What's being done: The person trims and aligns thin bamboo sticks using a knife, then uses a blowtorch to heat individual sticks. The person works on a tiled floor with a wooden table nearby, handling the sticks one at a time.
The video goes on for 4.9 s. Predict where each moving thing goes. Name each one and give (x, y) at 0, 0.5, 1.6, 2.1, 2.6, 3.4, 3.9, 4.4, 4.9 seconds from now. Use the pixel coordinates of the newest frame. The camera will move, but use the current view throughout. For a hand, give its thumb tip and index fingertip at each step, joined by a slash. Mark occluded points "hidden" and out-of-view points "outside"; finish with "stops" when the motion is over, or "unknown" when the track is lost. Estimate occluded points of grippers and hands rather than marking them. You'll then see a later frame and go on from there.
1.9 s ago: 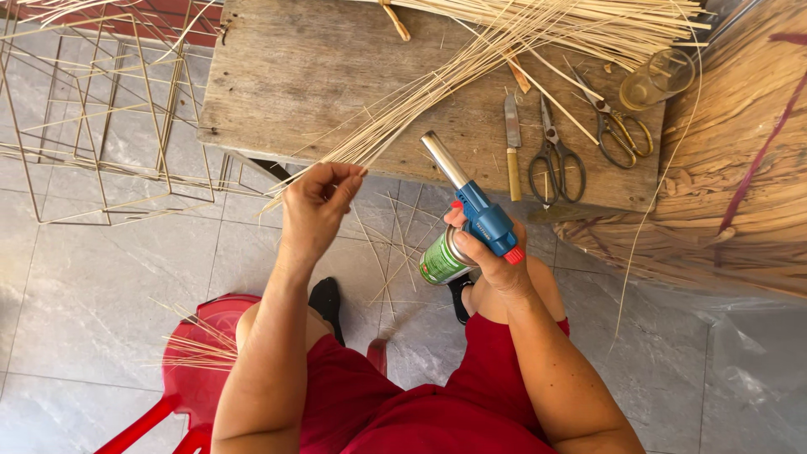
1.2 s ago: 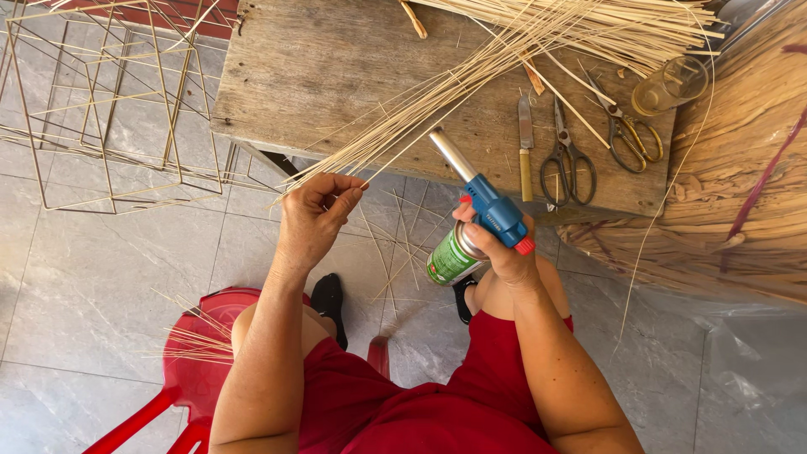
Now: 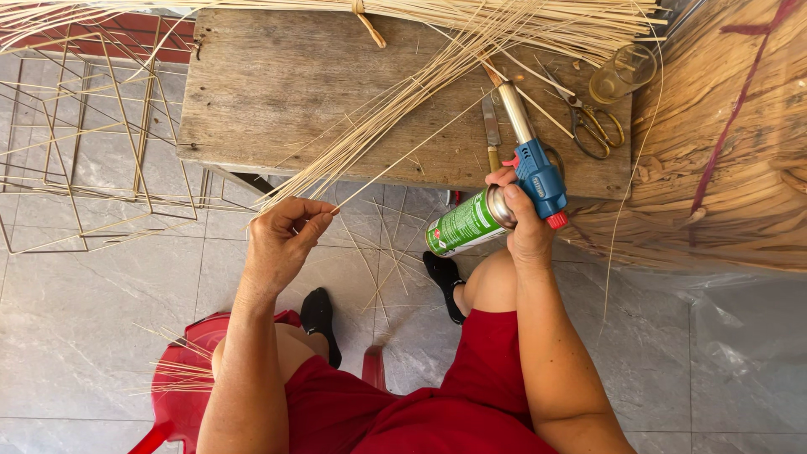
blue blowtorch with green gas canister: (514, 195) (479, 215) (457, 225) (444, 226) (472, 198) (438, 232) (444, 225) (452, 211) (439, 235)
thin bamboo stick: (409, 154) (396, 142) (383, 135) (484, 162) (433, 158) (388, 131) (382, 130) (483, 153) (369, 121)
left hand: (329, 214)/(329, 210) (327, 206)/(328, 202) (335, 191)/(336, 192) (403, 218)/(403, 217) (359, 218)/(361, 219) (340, 197)/(341, 199) (344, 202)/(348, 198) (401, 232)/(403, 227) (348, 186)/(348, 187)
right hand: (510, 190)/(506, 181) (470, 215)/(466, 203) (448, 230)/(444, 218) (436, 229)/(428, 203) (466, 200)/(466, 166) (427, 238)/(423, 226) (435, 228)/(432, 214) (438, 214)/(437, 193) (425, 244)/(422, 229)

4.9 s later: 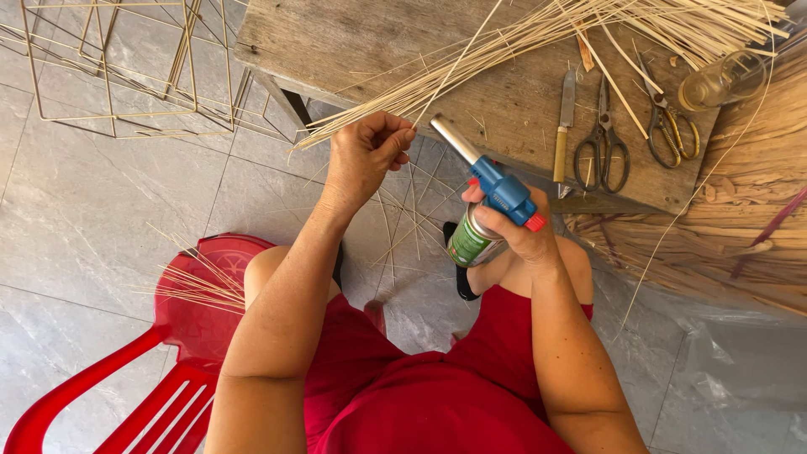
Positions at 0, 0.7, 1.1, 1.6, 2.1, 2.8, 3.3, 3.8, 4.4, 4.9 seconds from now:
blue blowtorch with green gas canister: (494, 206) (530, 172) (540, 166) (540, 171) (523, 181) (523, 179) (527, 201) (481, 327) (481, 316) (486, 319)
thin bamboo stick: (454, 66) (452, 53) (151, 227) (215, 275) hidden hidden hidden hidden hidden hidden
long thin bamboo stick: hidden hidden hidden hidden hidden (289, 2) (308, 100) (370, 206) (380, 234) (380, 236)
left hand: (412, 132)/(410, 133) (387, 127)/(389, 125) (228, 254)/(230, 257) (275, 292)/(247, 291) (366, 82)/(367, 71) (279, 19)/(276, 18) (281, 185)/(289, 162) (345, 255)/(351, 242) (329, 285)/(328, 285) (312, 306)/(312, 306)
right hand: (479, 211)/(477, 195) (525, 165)/(527, 145) (537, 157)/(538, 134) (536, 162)/(542, 134) (510, 174)/(513, 159) (511, 173)/(511, 159) (511, 197)/(511, 184) (469, 343)/(462, 322) (467, 328)/(460, 307) (474, 330)/(468, 306)

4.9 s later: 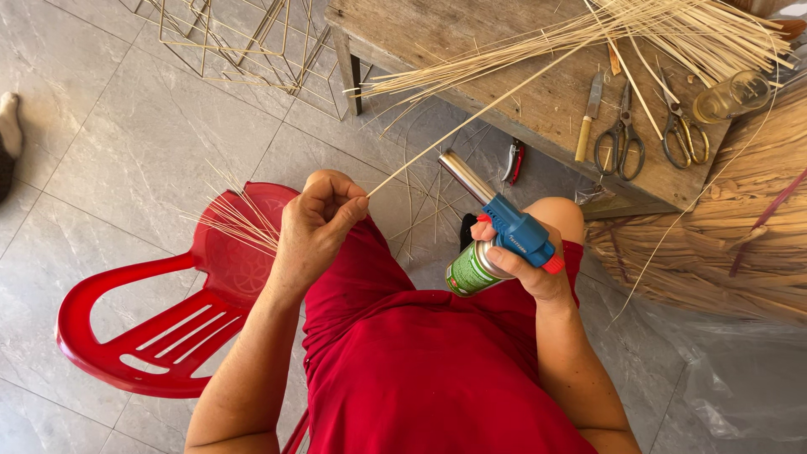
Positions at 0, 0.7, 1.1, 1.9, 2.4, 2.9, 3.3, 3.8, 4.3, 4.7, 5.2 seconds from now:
blue blowtorch with green gas canister: (504, 243) (513, 247) (535, 229) (551, 223) (559, 187) (536, 183) (523, 196) (525, 214) (514, 257) (545, 249) (554, 246)
long thin bamboo stick: (429, 149) (441, 152) (447, 153) (462, 149) (466, 188) (476, 187) (462, 205) (460, 179) (449, 167) (454, 165) (461, 164)
left hand: (363, 199)/(361, 202) (365, 207)/(364, 211) (361, 213)/(360, 216) (352, 223)/(351, 223) (339, 249)/(337, 249) (327, 250)/(326, 249) (323, 259)/(320, 237) (424, 207)/(434, 196) (404, 201)/(416, 192) stops
right hand: (493, 252)/(490, 232) (503, 253)/(497, 228) (525, 232)/(522, 216) (547, 218)/(543, 205) (561, 186)/(545, 171) (525, 186)/(518, 170) (506, 193)/(508, 182) (510, 213)/(513, 188) (505, 265)/(504, 249) (534, 248)/(535, 232) (545, 244)/(543, 230)

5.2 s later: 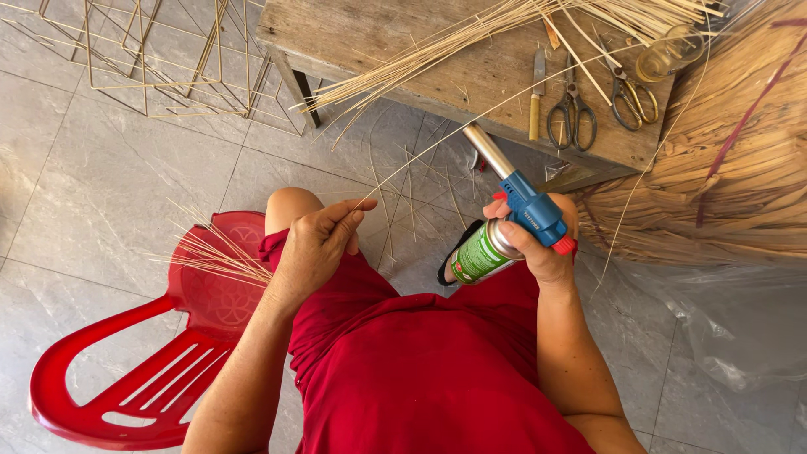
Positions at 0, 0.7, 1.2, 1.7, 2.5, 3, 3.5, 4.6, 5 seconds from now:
blue blowtorch with green gas canister: (514, 227) (535, 214) (525, 219) (523, 177) (459, 194) (495, 236) (509, 225) (558, 180) (568, 170)
long thin bamboo stick: (410, 161) (404, 165) (406, 163) (424, 191) (423, 200) (372, 186) (374, 195) (375, 213) (372, 225)
left hand: (361, 213)/(374, 200) (357, 216)/(370, 204) (354, 219)/(367, 206) (346, 247)/(359, 231) (381, 248)/(387, 225) (367, 200)/(376, 191) (364, 213)/(372, 202) (357, 236)/(367, 223) (356, 245)/(366, 232)
right hand: (505, 227)/(502, 213) (526, 211)/(524, 197) (518, 217)/(513, 203) (518, 178)/(509, 164) (450, 200)/(442, 183) (484, 246)/(480, 230) (499, 227)/(495, 211) (555, 173)/(551, 163) (565, 160)/(559, 151)

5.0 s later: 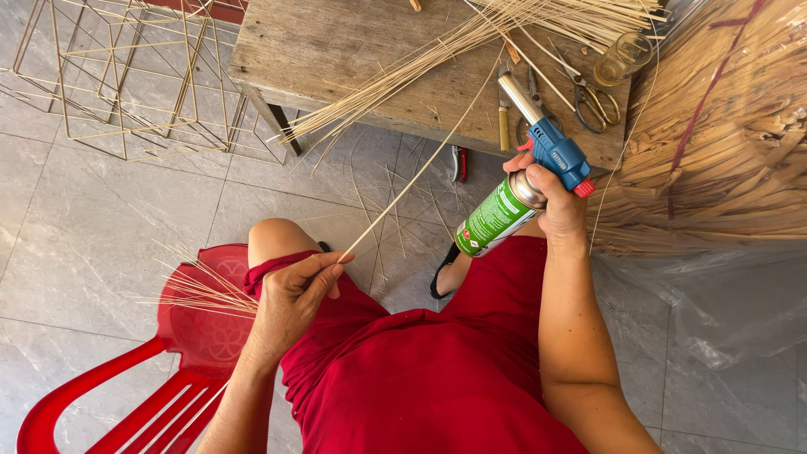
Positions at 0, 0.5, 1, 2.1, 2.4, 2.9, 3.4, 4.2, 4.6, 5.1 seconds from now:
blue blowtorch with green gas canister: (536, 177) (540, 163) (525, 186) (450, 150) (432, 153) (434, 147) (456, 148) (463, 161) (480, 152) (461, 165)
long thin bamboo stick: (353, 247) (350, 255) (348, 249) (256, 99) (199, 39) (232, 47) (225, 61) stops
thin bamboo stick: hidden hidden hidden hidden hidden hidden hidden (403, 51) (389, 18) (421, 52)
left hand: (339, 269)/(348, 254) (337, 275)/(347, 260) (337, 269)/(346, 255) (247, 133)/(252, 122) (222, 40)/(223, 38) (250, 48)/(248, 42) (333, 79)/(330, 79) (375, 65)/(371, 65) (363, 48)/(364, 44) (381, 109)/(380, 104)
right hand: (532, 168)/(526, 159) (539, 153)/(533, 148) (520, 182)/(513, 174) (446, 153)/(437, 144) (427, 157)/(421, 150) (426, 152)/(421, 145) (448, 151)/(443, 143) (455, 166)/(451, 159) (473, 153)/(469, 144) (452, 168)/(449, 157)

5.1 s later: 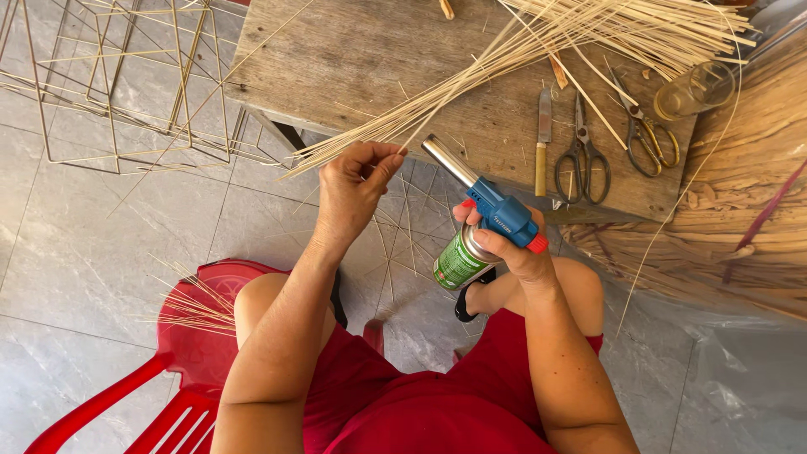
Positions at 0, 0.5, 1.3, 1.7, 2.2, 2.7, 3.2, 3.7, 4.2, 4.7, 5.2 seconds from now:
blue blowtorch with green gas canister: (489, 231) (500, 209) (495, 200) (547, 171) (483, 224) (496, 207) (528, 188) (528, 179) (496, 195) (500, 203) (493, 213)
thin bamboo stick: (451, 91) (449, 98) (540, 111) (543, 151) (451, 90) (451, 94) (469, 117) (543, 154) (479, 98) (449, 100) (449, 100)
left hand: (398, 156)/(398, 148) (394, 160)/(394, 155) (451, 189)/(454, 180) (415, 204)/(421, 200) (387, 150)/(394, 153) (387, 153)/(396, 156) (387, 175)/(393, 177) (382, 210)/(384, 197) (404, 157)/(412, 154) (378, 151)/(385, 152) (374, 155)/(381, 155)
right hand: (479, 234)/(476, 217) (490, 210)/(487, 194) (492, 201)/(483, 183) (538, 165)/(537, 145) (471, 225)/(468, 210) (481, 210)/(481, 196) (522, 188)/(517, 173) (517, 174)/(515, 161) (483, 193)/(480, 177) (488, 204)/(487, 189) (483, 212)/(482, 198)

